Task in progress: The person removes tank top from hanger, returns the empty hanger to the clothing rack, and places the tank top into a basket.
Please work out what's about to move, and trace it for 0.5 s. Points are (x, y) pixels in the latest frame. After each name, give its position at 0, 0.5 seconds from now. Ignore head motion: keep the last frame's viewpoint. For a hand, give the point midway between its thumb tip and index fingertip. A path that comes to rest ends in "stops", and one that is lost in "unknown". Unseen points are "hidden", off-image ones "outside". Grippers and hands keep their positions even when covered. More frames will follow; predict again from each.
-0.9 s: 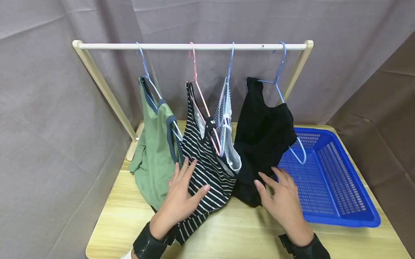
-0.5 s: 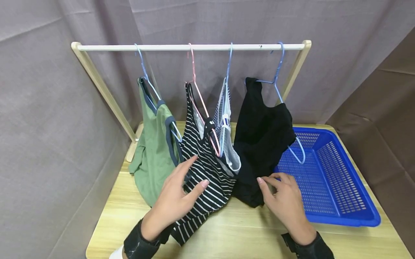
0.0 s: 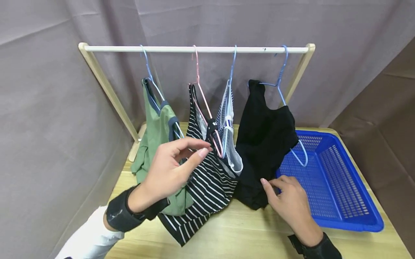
left hand: (215, 150) (253, 116)

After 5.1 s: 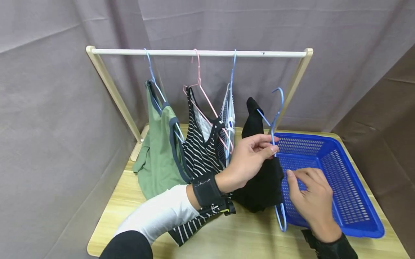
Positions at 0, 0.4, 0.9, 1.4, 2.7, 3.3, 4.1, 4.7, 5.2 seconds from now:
black tank top: (261, 173) (255, 173) (253, 173) (252, 174) (252, 173) (252, 173) (252, 173) (254, 173) (256, 175)
blue wire hanger: (274, 151) (265, 152) (262, 152) (263, 153) (262, 154) (260, 153) (258, 152) (253, 149) (250, 147)
left hand: (284, 143) (274, 144) (271, 145) (271, 145) (269, 146) (267, 143) (264, 140) (258, 135) (254, 131)
right hand: (295, 173) (292, 172) (288, 171) (276, 167) (272, 174) (273, 181) (274, 188) (278, 200) (283, 207)

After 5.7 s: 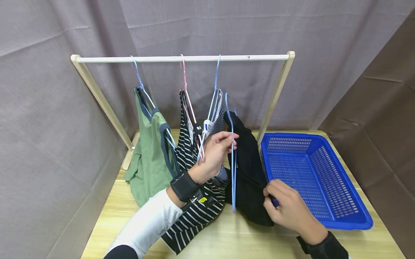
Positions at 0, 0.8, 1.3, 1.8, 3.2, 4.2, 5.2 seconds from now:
blue wire hanger: (233, 153) (220, 160) (219, 162) (218, 163) (218, 166) (218, 167) (220, 173)
left hand: (243, 137) (232, 149) (231, 152) (230, 153) (229, 158) (229, 161) (231, 165)
right hand: (272, 196) (259, 187) (256, 193) (255, 194) (245, 147) (246, 139) (249, 133)

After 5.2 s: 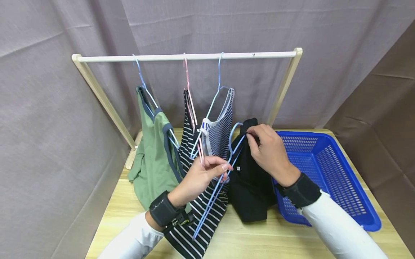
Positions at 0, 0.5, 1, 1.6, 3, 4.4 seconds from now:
black tank top: (250, 176) (252, 177) (252, 177) (252, 179) (248, 182) (248, 184)
blue wire hanger: (225, 174) (228, 178) (232, 180) (230, 178) (217, 163) (238, 122)
left hand: (236, 166) (240, 173) (243, 175) (241, 173) (230, 155) (252, 110)
right hand: (254, 132) (259, 131) (266, 128) (273, 130) (254, 171) (249, 185)

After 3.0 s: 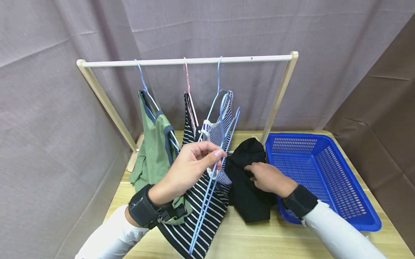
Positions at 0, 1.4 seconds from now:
blue wire hanger: (217, 163) (238, 123)
left hand: (230, 155) (251, 111)
right hand: (255, 172) (250, 186)

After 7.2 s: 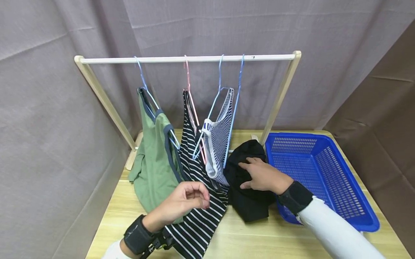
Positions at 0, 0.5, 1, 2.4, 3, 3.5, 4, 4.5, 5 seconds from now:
black tank top: (247, 181) (247, 181) (246, 182) (248, 186) (247, 186) (247, 186) (248, 184) (247, 181) (251, 173)
right hand: (246, 174) (243, 175) (242, 177) (243, 179) (244, 175) (244, 177) (247, 172) (249, 169) (261, 159)

